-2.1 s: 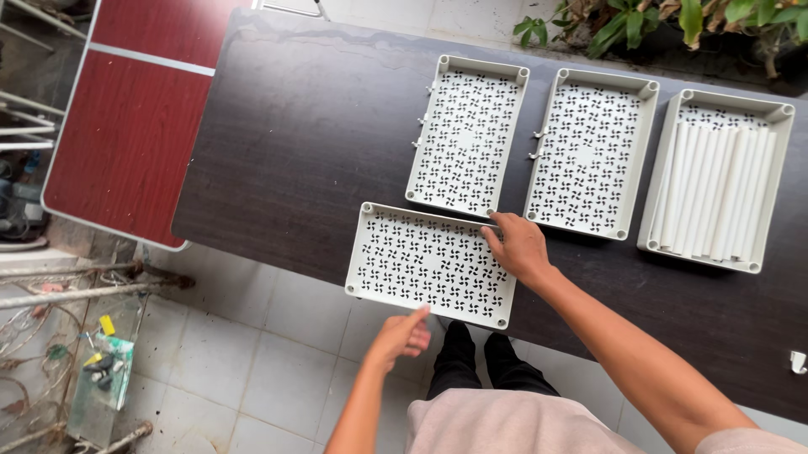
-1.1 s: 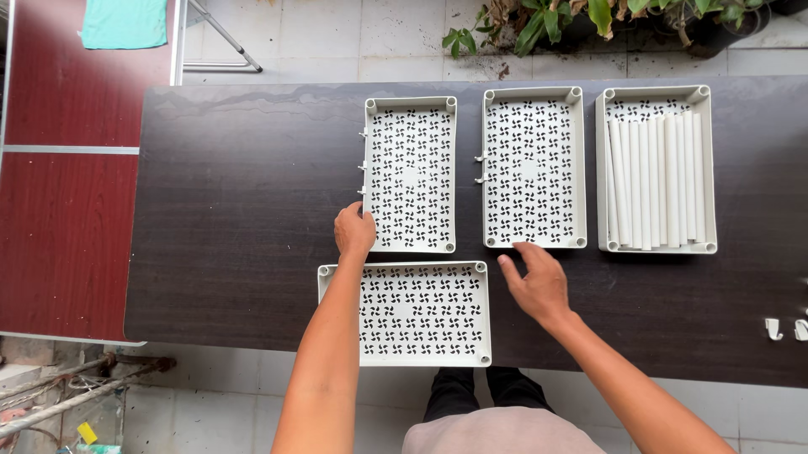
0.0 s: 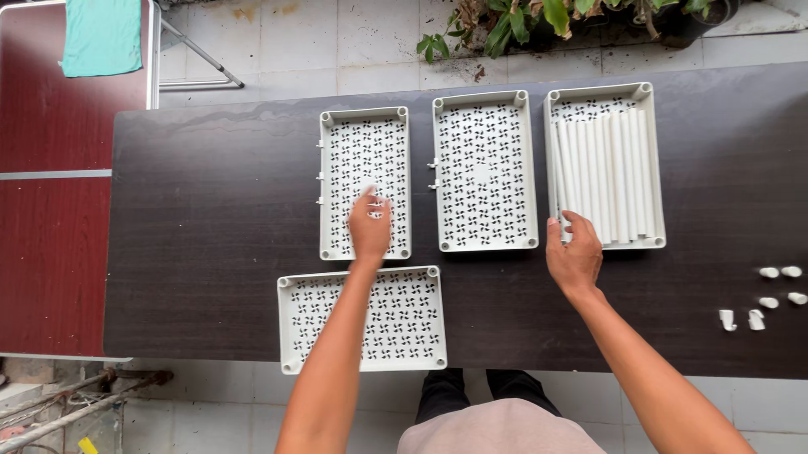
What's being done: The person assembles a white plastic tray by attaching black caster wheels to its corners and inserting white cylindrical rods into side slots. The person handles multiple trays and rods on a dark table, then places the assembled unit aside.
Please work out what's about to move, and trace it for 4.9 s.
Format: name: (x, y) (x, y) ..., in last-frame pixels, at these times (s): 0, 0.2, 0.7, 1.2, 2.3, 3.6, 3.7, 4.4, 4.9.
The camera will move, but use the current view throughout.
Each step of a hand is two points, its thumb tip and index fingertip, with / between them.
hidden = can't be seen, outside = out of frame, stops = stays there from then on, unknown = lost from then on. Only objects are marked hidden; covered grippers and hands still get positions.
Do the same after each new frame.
white perforated tray with two hooks: (485, 172) (485, 172) (476, 169) (470, 166) (478, 160) (478, 160) (478, 160) (465, 164) (465, 164)
white tray filled with rods: (605, 166) (605, 166) (605, 166) (594, 162) (588, 161) (700, 162) stops
left hand: (388, 203)/(375, 188) (444, 206)/(422, 186) (430, 211)/(431, 194) (427, 210)/(427, 194) (543, 198)/(542, 192) (665, 192)/(643, 168) (642, 188)/(623, 163) (421, 204)/(417, 206) (422, 205)/(422, 201)
right hand: (552, 221)/(564, 213) (563, 216)/(574, 208) (648, 213)/(664, 205) (650, 211)/(648, 209) (648, 196)/(650, 192) (765, 201)/(770, 196) (762, 201)/(771, 193) (643, 189)/(665, 176) (509, 205)/(513, 203)

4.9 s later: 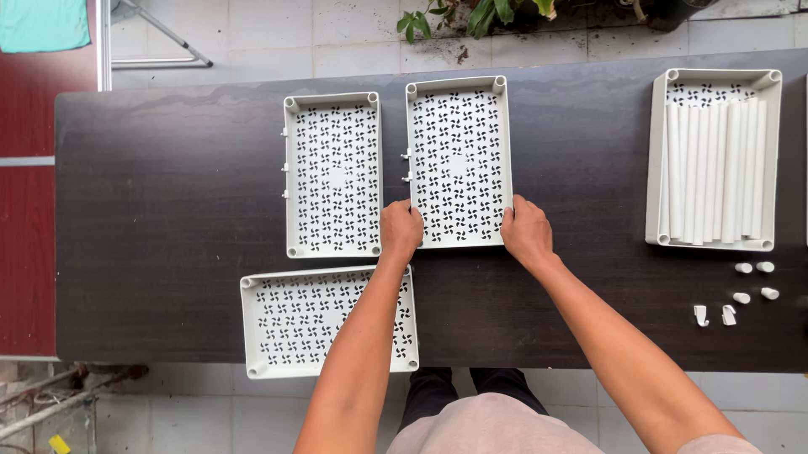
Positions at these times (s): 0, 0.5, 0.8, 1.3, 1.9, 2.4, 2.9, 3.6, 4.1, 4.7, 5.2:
white perforated tray with black caster wheels: (328, 320) (328, 320) (328, 320) (328, 320) (328, 320) (328, 320) (328, 320) (328, 320) (339, 313) (341, 311) (281, 268)
white perforated tray with three hooks: (333, 175) (333, 175) (333, 175) (333, 175) (338, 177) (344, 175) (463, 148) (476, 152) (479, 164) stops
white perforated tray with two hooks: (460, 163) (554, 157) (593, 158) (588, 171) stops
left hand: (414, 207)/(413, 202) (503, 198)/(504, 195) (538, 199)/(536, 198) (481, 196)/(466, 185) (294, 219)/(282, 212) (298, 222)/(302, 215) (411, 191)/(415, 180) (428, 208)/(413, 193) (276, 350)/(243, 352) (301, 345)/(298, 334) (226, 248)/(235, 241)
right hand: (507, 207)/(511, 204) (607, 210)/(608, 209) (641, 214)/(646, 210) (586, 202)/(600, 183) (431, 205)/(438, 187) (382, 222)/(393, 223) (511, 200)/(518, 204) (524, 217)/(537, 202) (462, 258)/(464, 235) (403, 276)/(398, 266) (336, 304)/(341, 285)

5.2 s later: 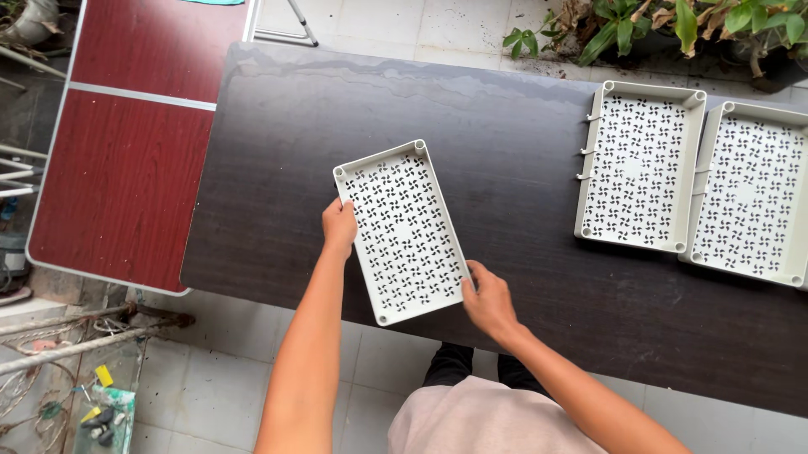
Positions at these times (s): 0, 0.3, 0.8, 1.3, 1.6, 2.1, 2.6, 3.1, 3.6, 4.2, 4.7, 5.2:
white perforated tray with black caster wheels: (403, 232) (400, 228) (397, 234) (394, 244) (397, 243) (399, 234) (405, 202) (415, 182) (409, 179) (410, 179) (401, 184) (402, 181)
left hand: (350, 201)/(356, 197) (353, 193)/(358, 187) (340, 257)/(341, 255) (342, 271)/(348, 263) (337, 262)/(331, 257) (357, 248)/(346, 237) (385, 211)/(368, 192) (421, 204)/(394, 168) (420, 203)/(381, 163) (424, 203)/(378, 168) (414, 206)/(376, 173) (410, 205)/(368, 174)
right hand: (464, 277)/(467, 260) (454, 278)/(461, 262) (455, 264)/(470, 243) (432, 236)/(435, 207) (435, 236)/(440, 208) (439, 231)/(442, 204) (431, 232)/(435, 206) (431, 232)/(429, 211) (436, 249)/(427, 229) (436, 248)/(429, 225) (440, 245)/(435, 220) (451, 242)/(446, 216)

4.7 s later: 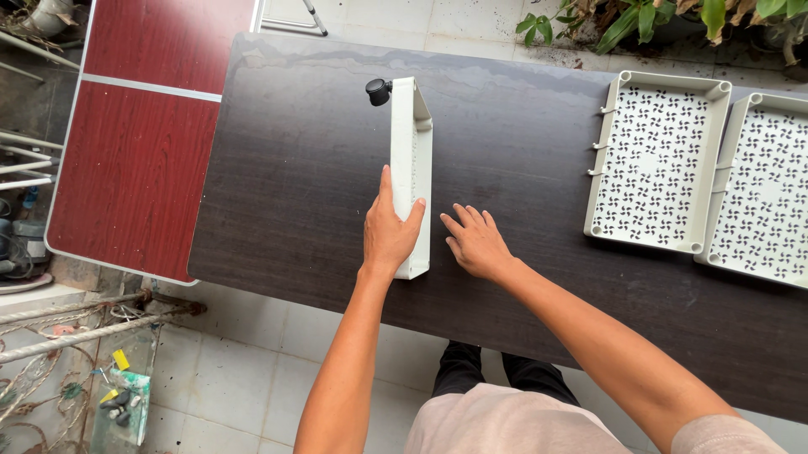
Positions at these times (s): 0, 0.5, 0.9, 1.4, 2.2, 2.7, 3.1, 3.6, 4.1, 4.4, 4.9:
white perforated tray with black caster wheels: (410, 177) (412, 174) (387, 180) stops
white cylindrical rod: hidden hidden hidden hidden outside outside (759, 266) (544, 333) (444, 338) (431, 325) (423, 311)
left hand: (421, 201)/(383, 166) (417, 199)/(375, 167) (494, 219)/(484, 190) (675, 257)/(651, 220) (755, 240)/(733, 212) (766, 236)/(739, 209) (770, 223)/(734, 205) (490, 280)/(512, 290) (385, 295)/(414, 311) (372, 286)/(399, 299) (359, 289)/(388, 276)
right hand: (450, 240)/(445, 215) (461, 237)/(457, 211) (547, 232)/(556, 198) (796, 289)/outside outside outside (784, 323)/(765, 312) (622, 336)/(612, 305) (527, 323)/(519, 297) (481, 322)/(478, 290) (447, 325)/(439, 310)

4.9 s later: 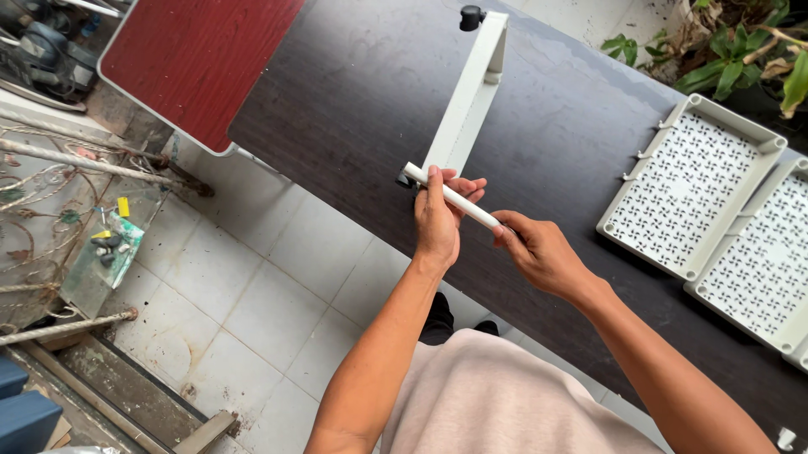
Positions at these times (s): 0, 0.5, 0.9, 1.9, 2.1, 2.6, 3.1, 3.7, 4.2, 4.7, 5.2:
white perforated tray with black caster wheels: (467, 101) (467, 101) (472, 101) (480, 102) stops
white cylindrical rod: (477, 213) (494, 213) (508, 213) (531, 218) stops
left hand: (428, 170)/(456, 172) (436, 181)/(433, 166) (449, 185)/(447, 174) (447, 162)/(442, 137) (448, 162)/(444, 137) (449, 161)/(445, 138) (449, 162)/(446, 140) stops
right hand: (497, 230)/(490, 221) (513, 224)/(506, 221) (509, 223)/(504, 209) (527, 223)/(526, 213) (521, 220)/(514, 205) (517, 217)/(508, 204) (521, 219)/(513, 197) (517, 217)/(509, 201) (512, 217)/(507, 206) (515, 218)/(510, 195) (507, 214)/(506, 205)

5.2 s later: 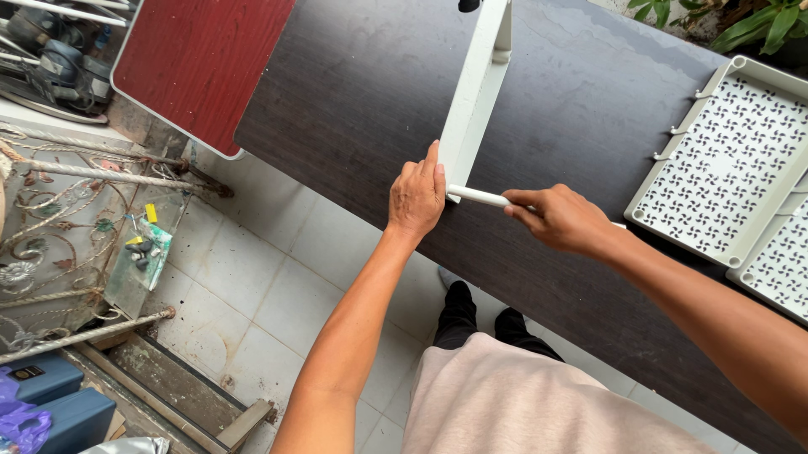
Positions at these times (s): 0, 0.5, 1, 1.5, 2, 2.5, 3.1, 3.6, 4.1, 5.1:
right hand: (508, 214)/(508, 203) (520, 223)/(526, 185) (527, 217)/(534, 206) (521, 218)/(521, 222) (501, 230)/(505, 199) (492, 208)/(517, 214) (495, 219)/(506, 205) (507, 217)/(539, 225) (504, 215)/(534, 228) (525, 222)/(544, 218)

